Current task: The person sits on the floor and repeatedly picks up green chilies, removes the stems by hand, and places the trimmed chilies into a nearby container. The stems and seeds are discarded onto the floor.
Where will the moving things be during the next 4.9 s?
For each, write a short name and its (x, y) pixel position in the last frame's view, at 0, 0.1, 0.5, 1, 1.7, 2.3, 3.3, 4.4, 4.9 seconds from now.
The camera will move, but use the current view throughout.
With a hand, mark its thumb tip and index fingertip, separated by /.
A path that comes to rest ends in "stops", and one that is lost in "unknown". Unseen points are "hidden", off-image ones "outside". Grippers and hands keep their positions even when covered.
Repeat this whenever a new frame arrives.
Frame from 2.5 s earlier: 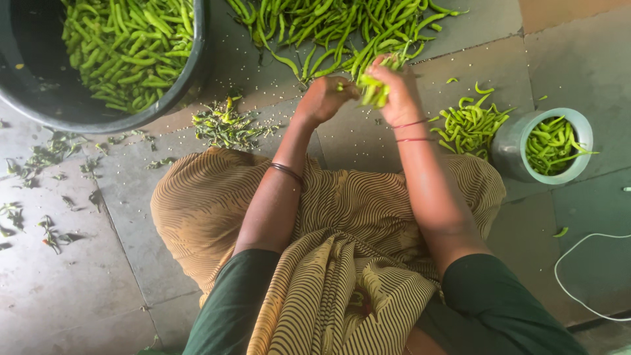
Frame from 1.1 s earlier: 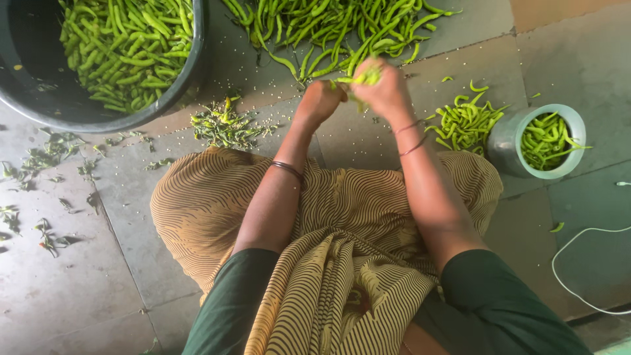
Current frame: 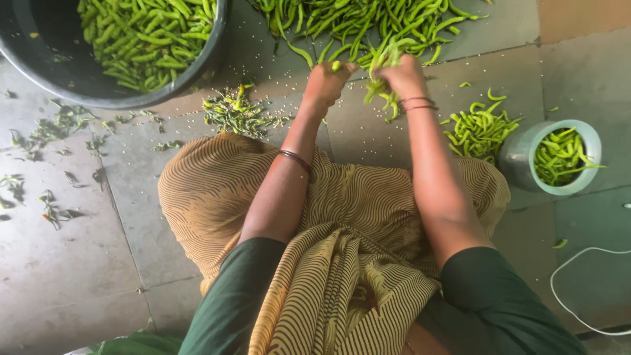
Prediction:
bunch of green chilies: (382, 74) (385, 78) (371, 76) (125, 43) hidden hidden hidden hidden hidden
bunch of green chilies: hidden hidden hidden hidden hidden hidden (364, 72) (366, 103) (357, 151)
handful of small chilies and stems: (336, 66) (342, 71) (349, 72) (356, 82) (365, 96) hidden hidden hidden hidden
left hand: (352, 65)/(355, 70) (358, 69)/(357, 75) (358, 75)/(356, 88) (342, 65)/(346, 64) (377, 72)/(377, 75) (497, 82)/(487, 79) (354, 95)/(352, 81) (347, 90)/(339, 87) (307, 77)/(299, 80)
right hand: (378, 75)/(378, 69) (381, 70)/(378, 67) (363, 83)/(363, 75) (144, 18)/(157, 4) (365, 142)/(364, 141) (361, 129)/(360, 127) (360, 83)/(369, 85) (359, 88)/(356, 88) (337, 142)/(336, 142)

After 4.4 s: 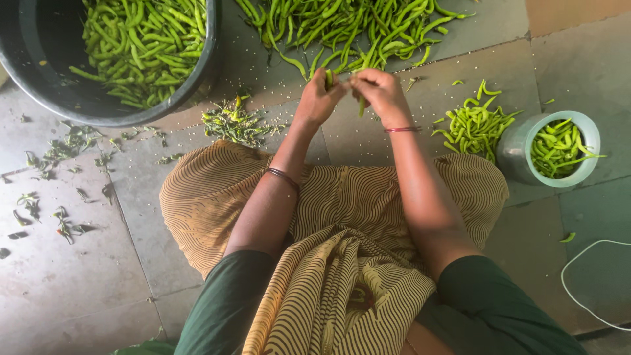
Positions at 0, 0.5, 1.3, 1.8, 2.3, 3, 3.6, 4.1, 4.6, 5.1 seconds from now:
bunch of green chilies: (362, 97) (356, 145) (370, 75) (367, 77) (361, 82) (381, 80) (392, 69) (377, 76) (348, 90) (372, 71)
left hand: (344, 86)/(336, 83) (304, 74)/(297, 77) (336, 76)/(332, 65) (349, 92)/(352, 95) (339, 72)/(345, 77) (349, 86)/(351, 78) (325, 84)/(332, 81) (344, 79)/(344, 77) (320, 81)/(326, 85) (346, 67)/(336, 84)
right hand: (354, 82)/(351, 83) (335, 137)/(334, 137) (383, 84)/(381, 72) (365, 78)/(367, 74) (363, 78)/(363, 74) (373, 80)/(377, 70) (378, 69)/(385, 63) (370, 78)/(374, 75) (341, 97)/(343, 91) (376, 71)/(371, 60)

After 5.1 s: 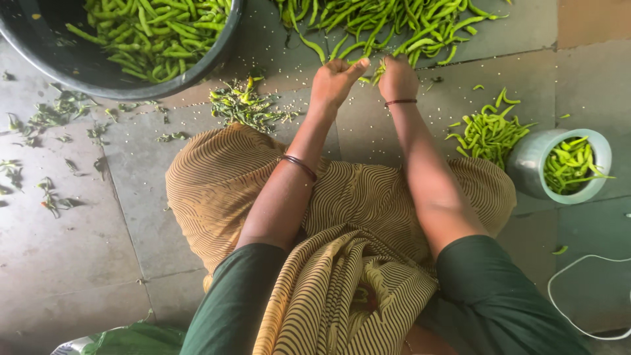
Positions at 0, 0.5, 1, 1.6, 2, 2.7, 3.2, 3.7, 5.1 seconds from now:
bunch of green chilies: (381, 71) (394, 76) (369, 99) (406, 70) (388, 81) (384, 72) (389, 77) (401, 85) hidden
left hand: (362, 64)/(349, 80) (364, 93)/(366, 98) (360, 66)/(362, 76) (352, 76)/(358, 79) (364, 84)/(366, 91) (333, 72)/(336, 72) (357, 82)/(356, 71) (364, 88)/(360, 91) (293, 34)/(294, 33)
right hand: (385, 71)/(381, 60) (388, 73)/(389, 67) (364, 90)/(364, 81) (399, 76)/(407, 76) (372, 80)/(374, 80) (377, 74)/(380, 68) (395, 88)/(399, 83) (398, 74)/(401, 68) unknown

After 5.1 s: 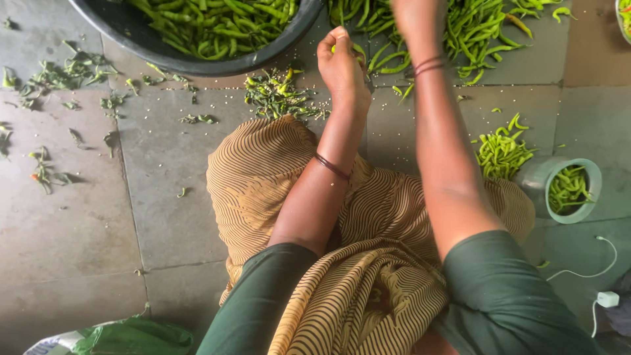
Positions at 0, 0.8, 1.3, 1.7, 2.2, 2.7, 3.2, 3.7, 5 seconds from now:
bunch of green chilies: hidden (427, 83) (441, 82) (395, 66) (410, 82) (451, 91) (456, 104) (420, 94) (458, 77)
left hand: (343, 32)/(343, 31) (394, 95)/(394, 94) (393, 60)/(397, 65) (387, 65)/(389, 67) (397, 82)/(396, 79) (401, 77)/(396, 75) (405, 69)/(401, 75) (392, 101)/(389, 96) (421, 98)/(413, 102)

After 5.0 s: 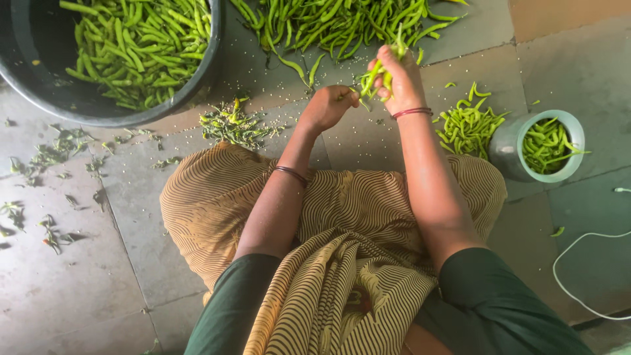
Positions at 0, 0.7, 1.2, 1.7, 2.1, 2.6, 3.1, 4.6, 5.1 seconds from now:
bunch of green chilies: (383, 69) (374, 62) (359, 74) (352, 79) (381, 19) (388, 67) (352, 89) (380, 82) (392, 64)
handful of small chilies and stems: (347, 94) (320, 93) (326, 90) (315, 94) (319, 77) (336, 87) (318, 87) (345, 111) (326, 87)
left hand: (358, 96)/(355, 101) (323, 79)/(322, 77) (339, 89)/(337, 90) (319, 81)/(322, 90) (335, 73)/(329, 80) (349, 85)/(349, 85) (330, 85)/(331, 96) (359, 104)/(358, 109) (336, 85)/(335, 91)
right hand: (380, 51)/(381, 55) (371, 61)/(371, 47) (357, 69)/(356, 59) (343, 86)/(346, 79) (379, 27)/(385, 18) (375, 69)/(370, 66) (343, 94)/(350, 86) (370, 81)/(370, 70) (374, 72)/(383, 64)

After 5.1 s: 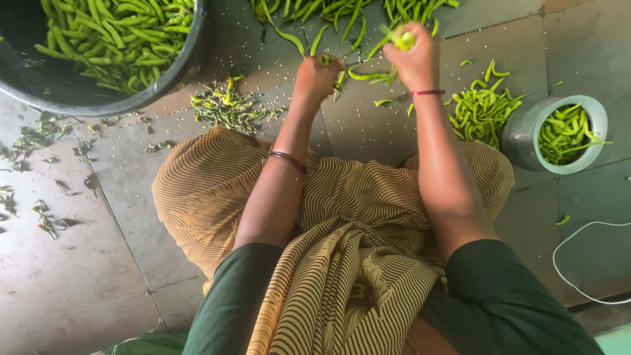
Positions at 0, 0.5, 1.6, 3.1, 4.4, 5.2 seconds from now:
bunch of green chilies: (401, 40) (369, 68) (395, 51) hidden hidden hidden
handful of small chilies and stems: (329, 65) (339, 72) (350, 92) (347, 71) hidden hidden
left hand: (340, 63)/(338, 70) (348, 76)/(347, 64) (372, 84)/(365, 92) (350, 64)/(350, 70) (298, 62)/(301, 66) (299, 37)/(305, 41)
right hand: (381, 50)/(392, 41) (368, 83)/(370, 70) (383, 42)/(391, 35) (355, 123)/(360, 120) (396, 60)/(397, 64) (399, 94)/(402, 89)

